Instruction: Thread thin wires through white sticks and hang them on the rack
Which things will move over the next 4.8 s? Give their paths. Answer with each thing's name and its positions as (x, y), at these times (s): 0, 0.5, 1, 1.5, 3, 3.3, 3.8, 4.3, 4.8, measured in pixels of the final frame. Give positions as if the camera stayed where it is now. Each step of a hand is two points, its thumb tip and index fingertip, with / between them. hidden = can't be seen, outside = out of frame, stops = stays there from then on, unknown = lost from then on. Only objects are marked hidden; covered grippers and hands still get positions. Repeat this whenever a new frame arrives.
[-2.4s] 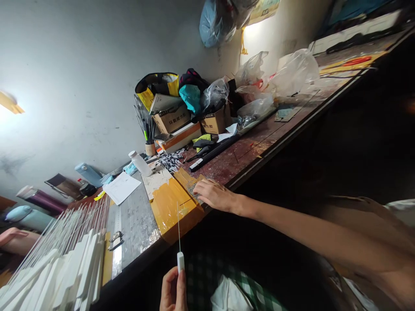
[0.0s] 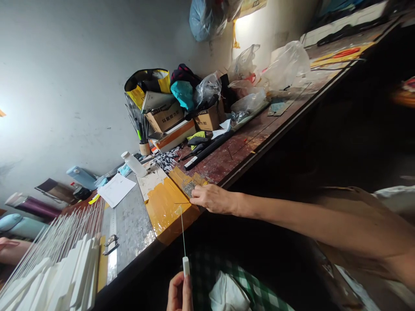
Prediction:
white stick with thin wire: hidden hidden (191, 272) (190, 257) (217, 241) (209, 238) (211, 236) stops
right hand: (200, 201)/(197, 205) (198, 195)/(194, 199) (202, 238)/(201, 236) (237, 276)/(238, 291) (252, 265)/(252, 278) (255, 265)/(247, 267) (251, 262)/(244, 267) (246, 255)/(243, 263) (249, 252)/(252, 266)

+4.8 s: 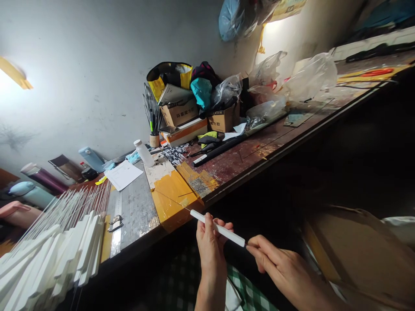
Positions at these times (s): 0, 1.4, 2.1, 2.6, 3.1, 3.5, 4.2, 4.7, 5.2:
white stick with thin wire: (218, 228) (225, 234) (225, 235) (218, 235) (207, 229) (222, 240) (224, 245) stops
left hand: (208, 212)/(213, 219) (211, 217)/(219, 223) (210, 217)/(219, 223) (205, 216)/(213, 222) (204, 216)/(209, 215) (217, 230)/(231, 235) (223, 248)/(222, 249) (225, 247)/(224, 249) unknown
right hand: (253, 249)/(254, 262) (265, 260)/(272, 280) (265, 265)/(268, 279) unknown

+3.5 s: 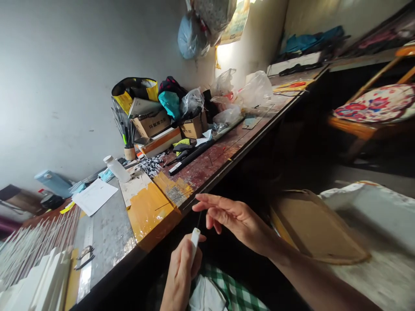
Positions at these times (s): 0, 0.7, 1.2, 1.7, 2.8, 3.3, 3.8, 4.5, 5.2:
white stick with thin wire: (193, 246) (194, 251) (197, 250) (195, 252) (163, 276) (153, 286) (162, 271) (158, 280) (150, 272)
left hand: (187, 237)/(202, 239) (196, 254)/(197, 254) (198, 253)/(199, 254) unknown
right hand: (210, 210)/(196, 201) (204, 206)/(210, 212) (200, 218)/(204, 221) (201, 223)/(200, 225) (177, 199)/(173, 197) (172, 208)/(167, 211) (167, 240)/(170, 241) (179, 248)/(170, 255) (189, 258)/(185, 263)

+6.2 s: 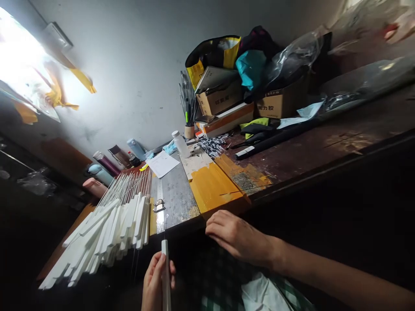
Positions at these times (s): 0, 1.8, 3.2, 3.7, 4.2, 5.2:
white stick with thin wire: (165, 272) (232, 255) outside outside outside outside
white wiping cloth: (266, 295) outside (277, 310) (282, 305) (279, 308) (272, 304)
left hand: (167, 252)/(170, 257) outside/(252, 287) unknown
right hand: (212, 233)/(208, 236) (273, 294)/(262, 298) (286, 300)/(281, 300) (297, 281)/(294, 284) (284, 297)/outside outside

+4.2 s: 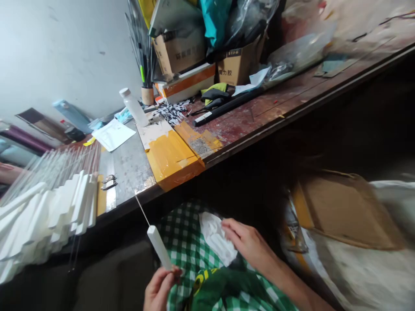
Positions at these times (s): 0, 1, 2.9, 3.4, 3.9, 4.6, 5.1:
white stick with thin wire: (187, 262) (171, 261) hidden hidden hidden hidden hidden
white stick with thin wire: hidden hidden hidden hidden hidden (178, 216) (206, 227)
right hand: (222, 229)/(225, 237) (210, 266)/(213, 277) (187, 178)/(198, 196) unknown

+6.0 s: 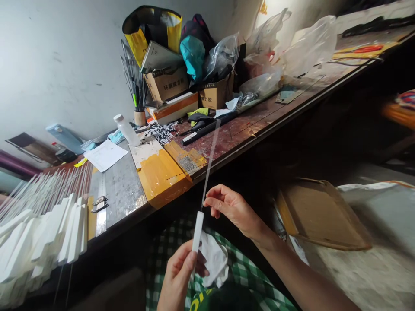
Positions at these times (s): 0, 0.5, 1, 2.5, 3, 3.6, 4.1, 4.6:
white stick with thin wire: (196, 238) (177, 217) (204, 205) (203, 200) (200, 198) (199, 197) (194, 201) (199, 200)
left hand: (193, 247)/(201, 243) (180, 219)/(177, 214) (206, 204)/(208, 208) (204, 194)/(202, 197) (199, 193)/(197, 195) (199, 191)/(197, 194) (194, 197)/(193, 198) (199, 196)/(197, 198)
right hand: (207, 197)/(209, 198) (210, 238)/(209, 240) (231, 222)/(228, 223) (232, 213)/(230, 221) (227, 211)/(224, 215) (225, 209)/(224, 217) (244, 221)/(244, 233) (250, 221)/(248, 232)

